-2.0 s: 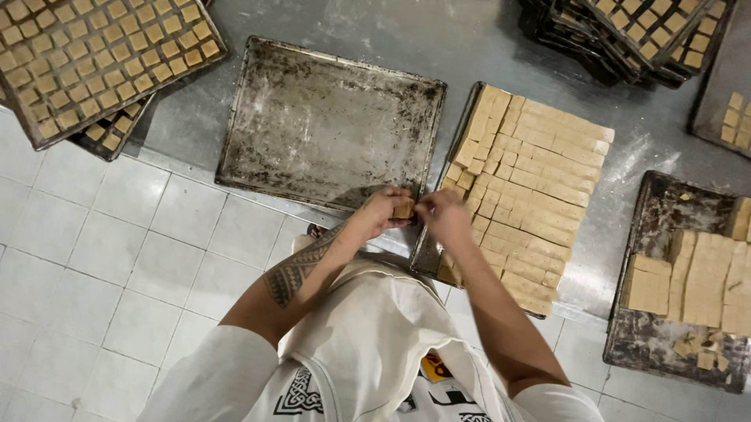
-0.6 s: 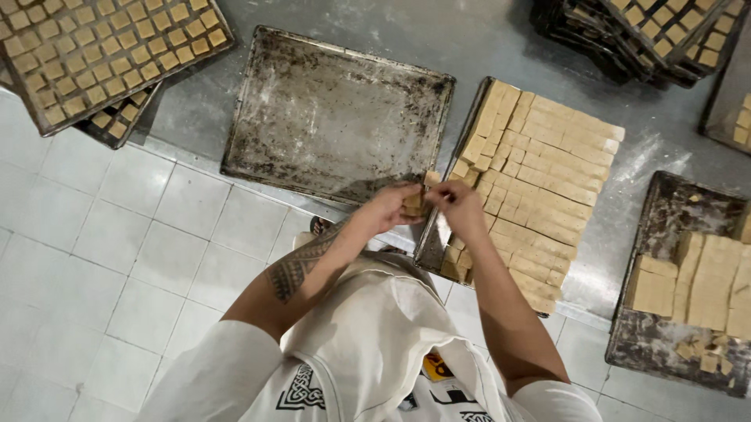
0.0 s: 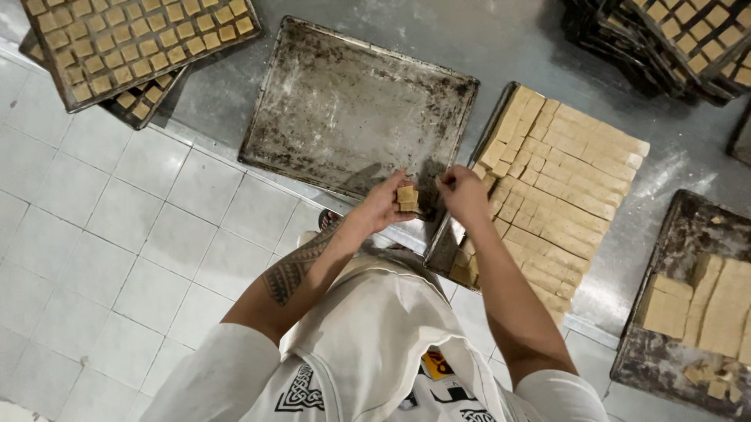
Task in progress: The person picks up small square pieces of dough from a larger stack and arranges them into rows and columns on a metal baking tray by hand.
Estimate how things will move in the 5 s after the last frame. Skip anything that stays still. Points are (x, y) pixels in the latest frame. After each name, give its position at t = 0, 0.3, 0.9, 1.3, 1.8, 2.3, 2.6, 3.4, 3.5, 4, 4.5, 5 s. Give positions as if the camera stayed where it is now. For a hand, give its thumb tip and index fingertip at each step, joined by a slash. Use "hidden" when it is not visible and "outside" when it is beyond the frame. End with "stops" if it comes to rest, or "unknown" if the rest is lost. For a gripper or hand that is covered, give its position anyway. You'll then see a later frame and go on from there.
small stack of dough squares: (407, 198) (410, 197) (374, 210) (294, 223) (138, 288) (4, 198) outside outside outside outside outside outside
square dough piece: hidden hidden hidden (477, 170) (460, 166) (241, 64) outside outside outside outside outside hidden
left hand: (401, 172)/(413, 187) (400, 171)/(415, 185) (363, 188)/(380, 199) (271, 206)/(298, 210) (106, 279)/(136, 272) outside/(2, 186) outside outside outside outside outside outside
right hand: (439, 183)/(449, 181) (428, 206)/(431, 196) (483, 174)/(483, 165) (477, 179)/(480, 170) (470, 161)/(468, 162) (246, 67)/(247, 71) outside outside outside outside outside outside

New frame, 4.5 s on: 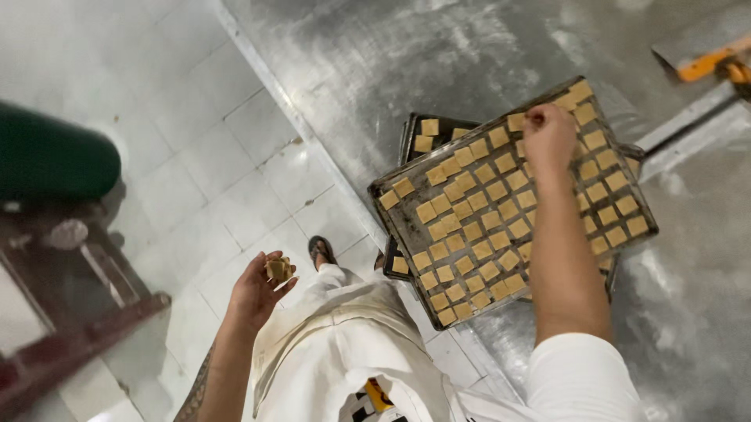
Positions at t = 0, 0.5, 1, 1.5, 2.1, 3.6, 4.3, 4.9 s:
small stack of dough squares: (278, 270) (324, 222) (384, 223) (369, 230) (349, 224) (335, 225) (311, 221) (379, 232)
left hand: (260, 255)/(278, 255) (308, 196)/(332, 206) (380, 187)/(397, 212) (362, 201)/(382, 219) (336, 193)/(359, 209) (331, 210)/(346, 211) (305, 207)/(322, 207) (375, 204)/(392, 220)
right hand: (526, 119)/(530, 113) (416, 189)/(424, 179) (379, 230)/(389, 214) (367, 228)/(377, 216) (415, 197)/(431, 180) (404, 218)/(411, 212) (433, 215)/(441, 202) (377, 232)/(390, 218)

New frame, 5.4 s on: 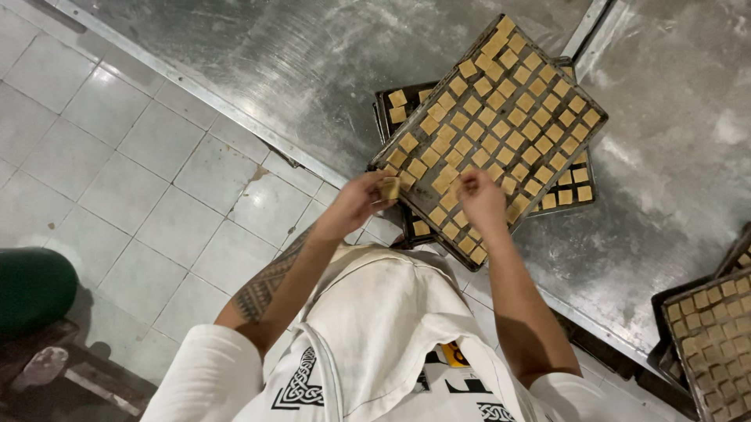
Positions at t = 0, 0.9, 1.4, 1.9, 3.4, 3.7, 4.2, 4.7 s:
small stack of dough squares: (390, 188) (390, 209) (450, 293) outside hidden hidden hidden hidden
left hand: (380, 173)/(394, 176) (381, 210)/(386, 197) (447, 286)/(450, 281) outside outside outside outside outside
right hand: (458, 187)/(463, 180) (432, 207)/(439, 198) (455, 301)/(453, 300) outside outside outside outside outside

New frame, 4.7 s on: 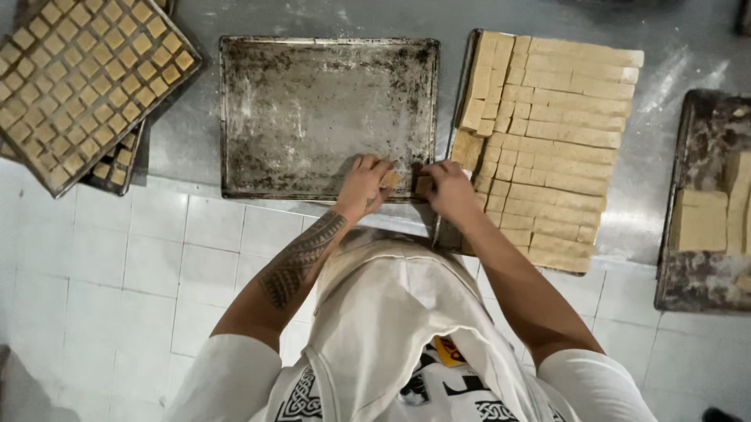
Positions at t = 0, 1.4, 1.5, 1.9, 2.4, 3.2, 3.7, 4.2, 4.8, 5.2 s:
square dough piece: (390, 179) hidden hidden (400, 190) stops
square dough piece: hidden (490, 125) (491, 125) (500, 116) (423, 169) hidden hidden (424, 167) stops
square dough piece: hidden (482, 113) (483, 114) (462, 94) (404, 164) stops
square dough piece: hidden hidden hidden hidden hidden hidden (482, 150) (483, 141) (426, 140) (424, 141)
square dough piece: hidden hidden hidden hidden hidden hidden (469, 144) (447, 140) (408, 140) (405, 141)
left hand: (390, 191)/(393, 167) (474, 127)/(477, 118) (475, 131)/(477, 118) (456, 108)/(451, 108) (400, 161)/(398, 153) (458, 172)/(467, 152) (462, 162)/(463, 157) (451, 145)/(450, 144) (403, 151)/(404, 140) (402, 150)/(402, 130)
right hand: (430, 192)/(427, 171) (501, 130)/(500, 118) (500, 130)/(500, 119) (502, 114)/(504, 109) (433, 168)/(428, 150) (483, 169)/(485, 156) (486, 172)/(484, 161) (485, 148)/(491, 142) (435, 148)/(432, 131) (441, 147)/(441, 124)

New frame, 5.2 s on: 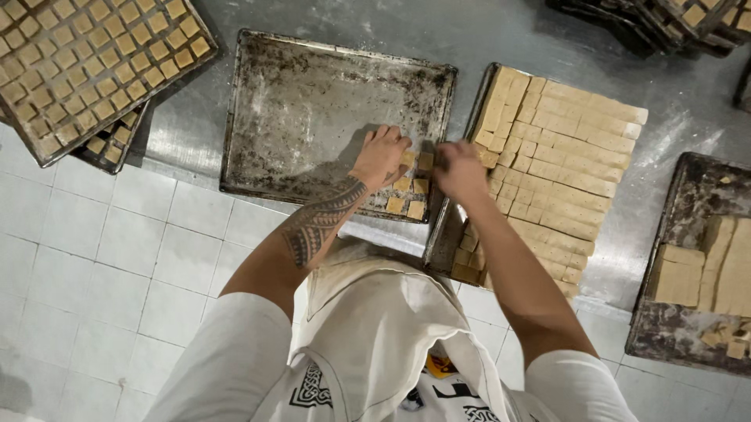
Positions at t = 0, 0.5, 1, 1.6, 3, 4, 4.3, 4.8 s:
square dough piece: hidden hidden (488, 161) (447, 141) (431, 139) stops
square dough piece: hidden hidden (474, 152) (414, 132) (412, 138) stops
square dough piece: hidden hidden hidden hidden (494, 154) (380, 195) (373, 201) (374, 204)
square dough piece: hidden hidden hidden hidden (480, 143) (358, 190) (357, 201) (358, 199)
left hand: (403, 168)/(405, 149) (464, 175)/(469, 170) (467, 168)/(466, 164) (415, 133)/(410, 133) (474, 155)/(477, 149) (356, 195)/(355, 190) (352, 213)/(354, 192) (356, 202)/(359, 186)
right hand: (441, 171)/(444, 149) (481, 179)/(486, 165) (487, 175)/(487, 167) (443, 152)/(450, 146) (503, 165)/(500, 152) (381, 200)/(382, 190) (386, 213)/(384, 191) (423, 194)/(431, 178)

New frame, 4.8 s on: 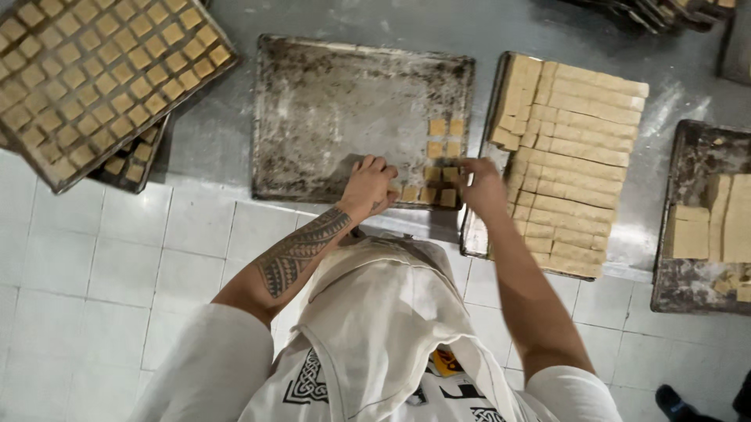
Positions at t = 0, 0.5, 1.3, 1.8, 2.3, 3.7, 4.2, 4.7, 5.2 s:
square dough piece: hidden (514, 141) (523, 135) (427, 171) (413, 171) hidden (411, 174) stops
square dough piece: hidden (505, 131) (510, 122) (401, 168) (394, 170) hidden (394, 174) stops
square dough piece: hidden hidden hidden hidden hidden (520, 140) (511, 155) (424, 138) (415, 153)
square dough piece: hidden hidden hidden hidden hidden (505, 136) (491, 163) (400, 136) (395, 152)
left hand: (394, 194)/(394, 178) (501, 148)/(507, 131) (514, 115)/(504, 114) (404, 169)/(399, 166) (394, 178)/(397, 154) (505, 140)/(502, 134) (490, 163)/(486, 158) (405, 143)/(397, 139) (388, 157)/(394, 141)
right hand: (456, 180)/(462, 164) (522, 144)/(526, 134) (535, 132)/(539, 124) (429, 178)/(429, 168) (425, 176)/(416, 153) (529, 148)/(527, 134) (515, 164)/(519, 153) (428, 150)/(426, 136) (429, 161)/(420, 136)

